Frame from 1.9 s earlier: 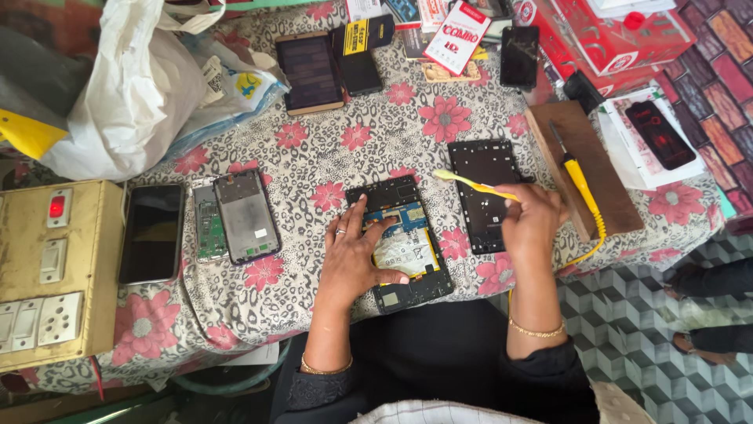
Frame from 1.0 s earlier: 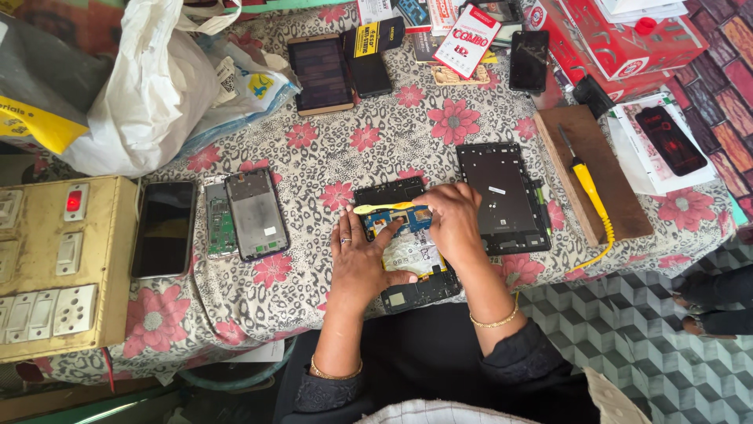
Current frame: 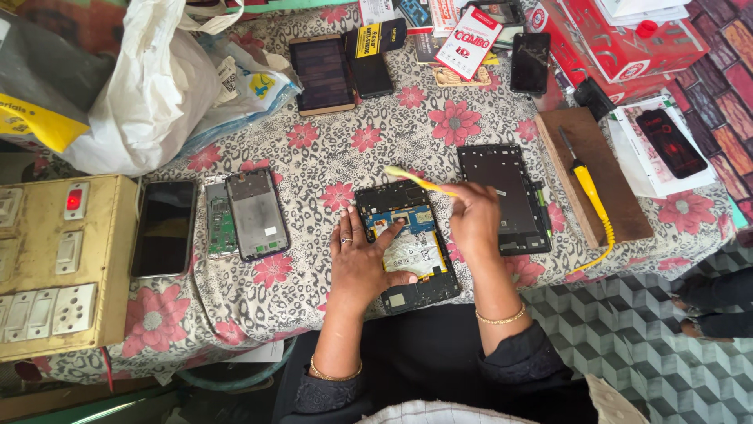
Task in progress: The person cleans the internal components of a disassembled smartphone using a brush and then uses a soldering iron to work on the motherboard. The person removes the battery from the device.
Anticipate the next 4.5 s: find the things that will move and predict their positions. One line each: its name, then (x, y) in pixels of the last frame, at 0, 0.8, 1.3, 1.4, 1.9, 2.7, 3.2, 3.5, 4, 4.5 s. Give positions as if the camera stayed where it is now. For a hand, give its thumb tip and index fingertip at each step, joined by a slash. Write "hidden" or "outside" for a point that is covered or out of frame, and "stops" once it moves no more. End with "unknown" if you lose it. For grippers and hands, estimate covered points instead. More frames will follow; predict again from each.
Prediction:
yellow toothbrush: (428, 185) (407, 205) (421, 202) (435, 196) (400, 205) (458, 195) (431, 198) (469, 183) (400, 232) (415, 259)
left hand: (416, 282)/(400, 219) (416, 283)/(398, 220) (416, 283)/(400, 222) (415, 283)/(399, 222) (392, 264)/(342, 189) (397, 272)/(360, 197) (398, 272)/(356, 198) (389, 282)/(346, 197) (385, 280)/(336, 200) (372, 287)/(358, 204)
right hand: (458, 199)/(443, 185) (438, 213)/(426, 203) (455, 213)/(439, 202) (464, 207)/(454, 194) (441, 217)/(421, 203) (493, 205)/(482, 193) (468, 211)/(458, 197) (499, 203)/(489, 186) (437, 248)/(416, 232) (453, 260)/(434, 251)

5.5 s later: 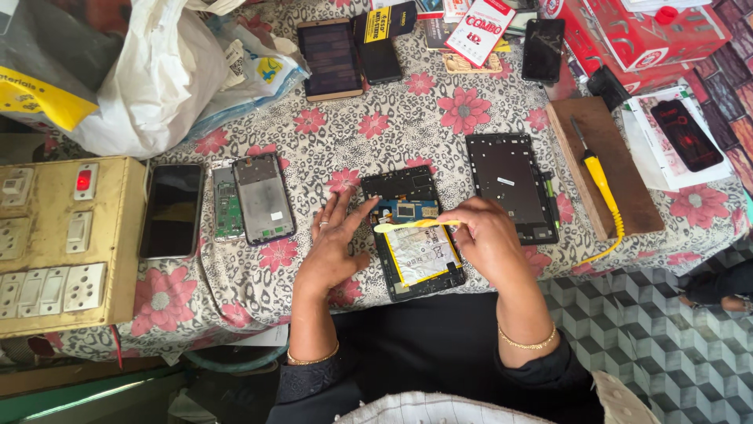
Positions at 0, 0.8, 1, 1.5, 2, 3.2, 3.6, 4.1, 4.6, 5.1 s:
yellow toothbrush: (421, 224) (430, 247) (439, 273) (484, 256) (475, 203) (461, 199) (463, 195) (463, 182) (440, 187) (422, 188)
left hand: (365, 263)/(376, 200) (353, 261)/(370, 200) (355, 259)/(371, 199) (410, 296)/(397, 199) (413, 287)/(409, 215) (414, 281)/(394, 203) (415, 268)/(388, 198) (414, 260)/(384, 201) (370, 214)/(358, 196) (350, 212)/(347, 208)
right hand: (456, 227)/(440, 218) (472, 253)/(452, 243) (471, 263)/(452, 257) (530, 254)/(504, 242) (510, 218)/(494, 203) (496, 216)/(481, 197) (492, 214)/(478, 199) (497, 205)/(485, 188) (469, 202)/(455, 182) (458, 210)/(440, 191)

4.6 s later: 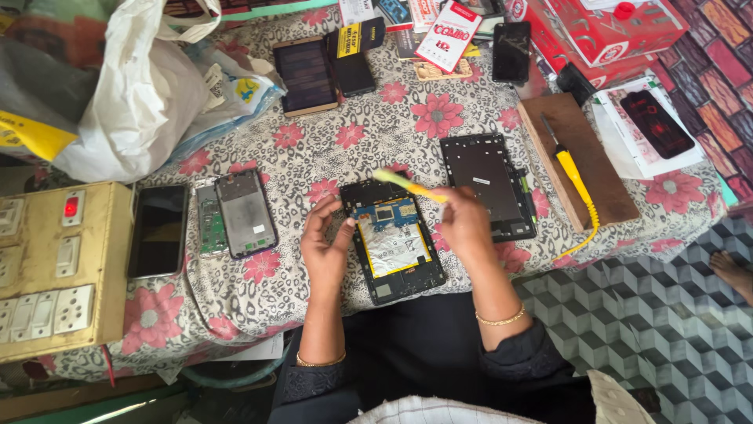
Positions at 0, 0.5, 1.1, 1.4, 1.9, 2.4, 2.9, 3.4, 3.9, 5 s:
yellow toothbrush: (418, 190) (401, 192) (458, 182) (443, 193) (453, 194) (466, 196) (470, 176) (437, 189) (446, 190) (396, 189)
left hand: (351, 221)/(339, 204) (333, 220)/(330, 216) (348, 223)/(341, 211) (387, 247)/(375, 212) (375, 235)/(366, 215) (367, 234)/(357, 209) (360, 234)/(353, 207) (360, 234)/(353, 205) (360, 237)/(356, 204) (333, 236)/(307, 197)
right hand: (447, 202)/(431, 183) (438, 211)/(419, 193) (487, 200)/(472, 184) (481, 200)/(466, 188) (494, 207)/(474, 190) (505, 202)/(488, 190) (506, 189)/(495, 177) (484, 197)/(473, 188) (482, 196)/(471, 185) (431, 204)/(416, 189)

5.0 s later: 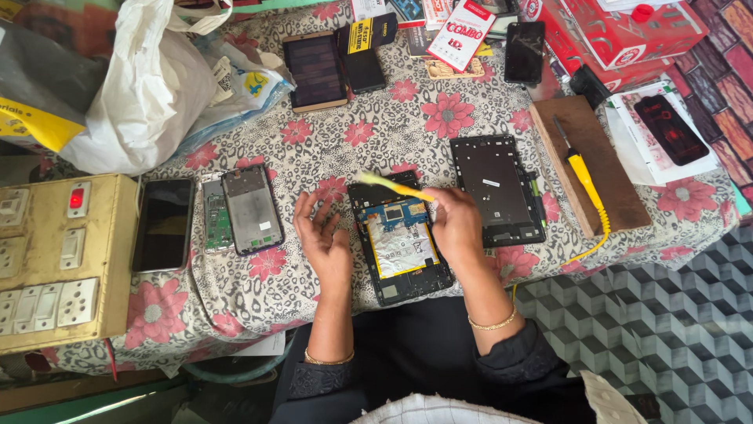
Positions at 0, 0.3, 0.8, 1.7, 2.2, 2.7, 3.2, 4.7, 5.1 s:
yellow toothbrush: (402, 190) (395, 206) (395, 212) (428, 176) (443, 181) (454, 184) (451, 193) (346, 204) (351, 210)
left hand: (339, 235)/(313, 196) (338, 236)/(312, 195) (337, 235)/(308, 194) (337, 236)/(318, 195) (338, 236)/(320, 196) (337, 237)/(322, 197) (339, 234)/(330, 201) (359, 224)/(358, 222) (343, 221)/(347, 204)
right hand: (437, 206)/(423, 190) (437, 210)/(421, 202) (444, 213)/(423, 202) (458, 187)/(453, 179) (467, 186)/(465, 182) (480, 187)/(480, 184) (484, 194)/(484, 193) (403, 242)/(405, 227) (434, 226)/(434, 213)

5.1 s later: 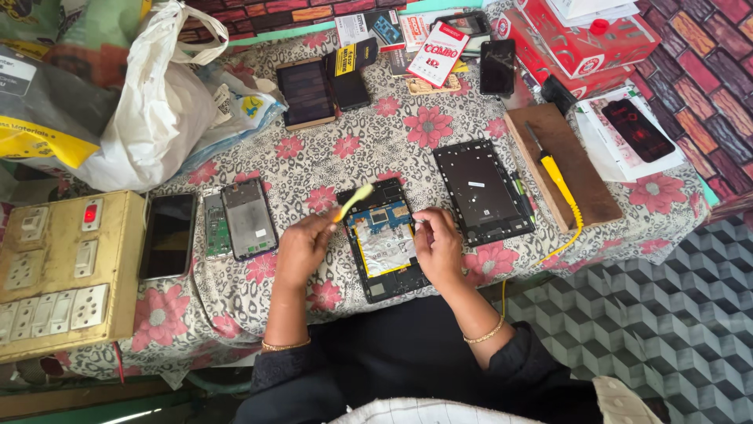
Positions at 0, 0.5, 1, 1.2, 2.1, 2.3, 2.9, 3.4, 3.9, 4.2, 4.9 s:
yellow toothbrush: (340, 214) (361, 203) (366, 194) (364, 193) (369, 202) (366, 192) (365, 203) (353, 205) (350, 201) (351, 197) (369, 202)
left hand: (333, 224)/(336, 209) (350, 210)/(363, 198) (352, 203)/(363, 189) (352, 202)/(366, 193) (353, 204)/(367, 196) (353, 202)/(365, 194) (351, 206)/(363, 198) (339, 215)/(351, 201) (340, 214)/(350, 200) (342, 209)/(351, 200) (355, 208)/(368, 199)

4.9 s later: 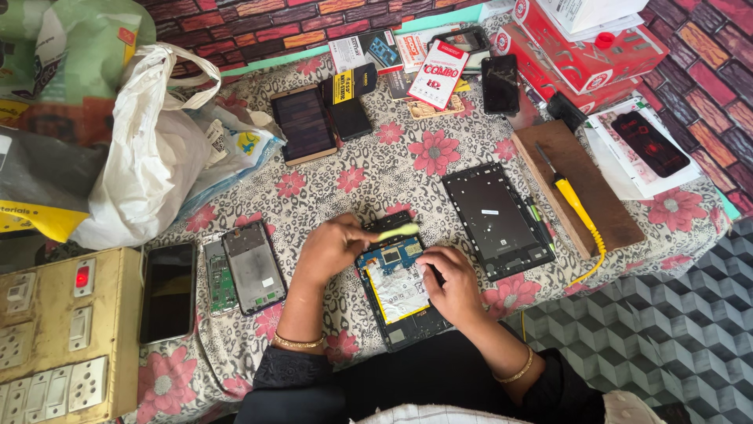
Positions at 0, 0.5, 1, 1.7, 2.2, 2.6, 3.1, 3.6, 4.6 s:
yellow toothbrush: (378, 237) (373, 229) (379, 237) (363, 234) (351, 246) (344, 248) (332, 258) (319, 252) (310, 235)
left hand: (363, 244)/(376, 233) (360, 240)/(374, 230) (367, 243)/(378, 232) (355, 244)/(363, 232) (337, 252)/(346, 239) (332, 256)/(339, 243) (319, 267)/(323, 254) (306, 265)/(308, 252) (299, 249)/(298, 237)

